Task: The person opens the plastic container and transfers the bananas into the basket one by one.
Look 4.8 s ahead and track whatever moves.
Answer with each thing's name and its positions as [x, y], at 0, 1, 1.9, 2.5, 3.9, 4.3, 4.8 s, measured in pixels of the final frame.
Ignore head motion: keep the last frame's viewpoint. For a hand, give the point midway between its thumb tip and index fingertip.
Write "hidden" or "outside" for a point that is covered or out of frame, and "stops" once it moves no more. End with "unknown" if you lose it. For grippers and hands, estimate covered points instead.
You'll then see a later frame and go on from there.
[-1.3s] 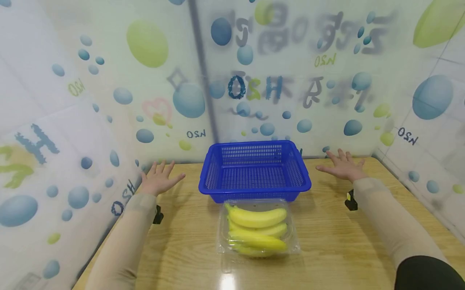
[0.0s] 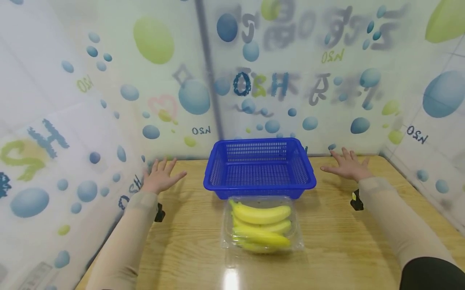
left hand: [175, 166] [180, 163] [180, 161] [180, 167] [219, 209] [220, 214] [221, 217]
right hand: [324, 159] [325, 158] [323, 156] [314, 161] [233, 228] [233, 231] unknown

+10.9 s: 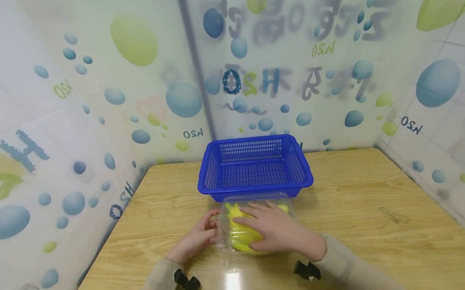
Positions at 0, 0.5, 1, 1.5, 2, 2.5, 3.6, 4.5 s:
clear plastic clamshell container: [257, 225] [256, 225] [258, 227] [258, 228] [257, 227] [260, 231] [268, 244] [269, 235]
left hand: [218, 224] [218, 224] [217, 224] [218, 226] [219, 226] [220, 230] [216, 214] [217, 201]
right hand: [237, 232] [244, 218] [249, 211] [250, 203] [256, 190] [270, 181] [315, 230] [312, 225]

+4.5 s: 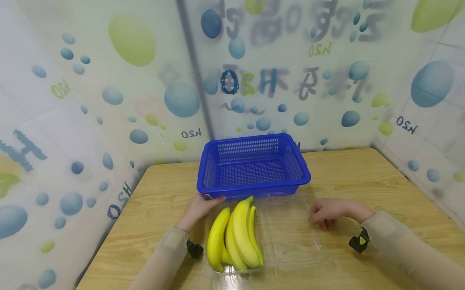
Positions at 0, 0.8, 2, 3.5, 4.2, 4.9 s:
left hand: [214, 201] [205, 213] [205, 216] stops
right hand: [309, 224] [268, 212] [240, 231] stops

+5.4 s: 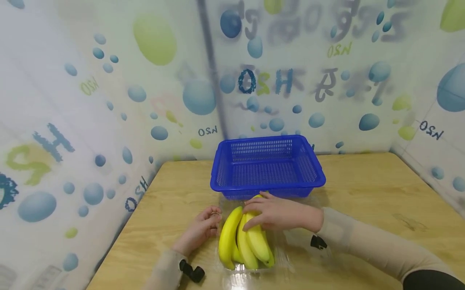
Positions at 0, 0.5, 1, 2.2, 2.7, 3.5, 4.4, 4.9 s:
yellow banana: [254, 231] [255, 230] [254, 230] [254, 203] [252, 197] [251, 187] [248, 176] [249, 172]
right hand: [249, 228] [250, 231] [249, 230] [250, 204] [248, 195] [245, 186] [244, 175] [244, 170]

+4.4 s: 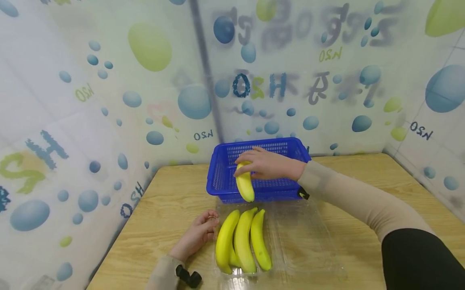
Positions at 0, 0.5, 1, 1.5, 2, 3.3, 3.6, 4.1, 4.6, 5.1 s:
yellow banana: [244, 179] [244, 175] [238, 170] [233, 169] [233, 169] [232, 178] [232, 179] [233, 177] stops
right hand: [240, 178] [240, 173] [235, 169] [229, 167] [228, 167] [227, 182] [227, 182] [239, 180] [240, 187] [238, 180]

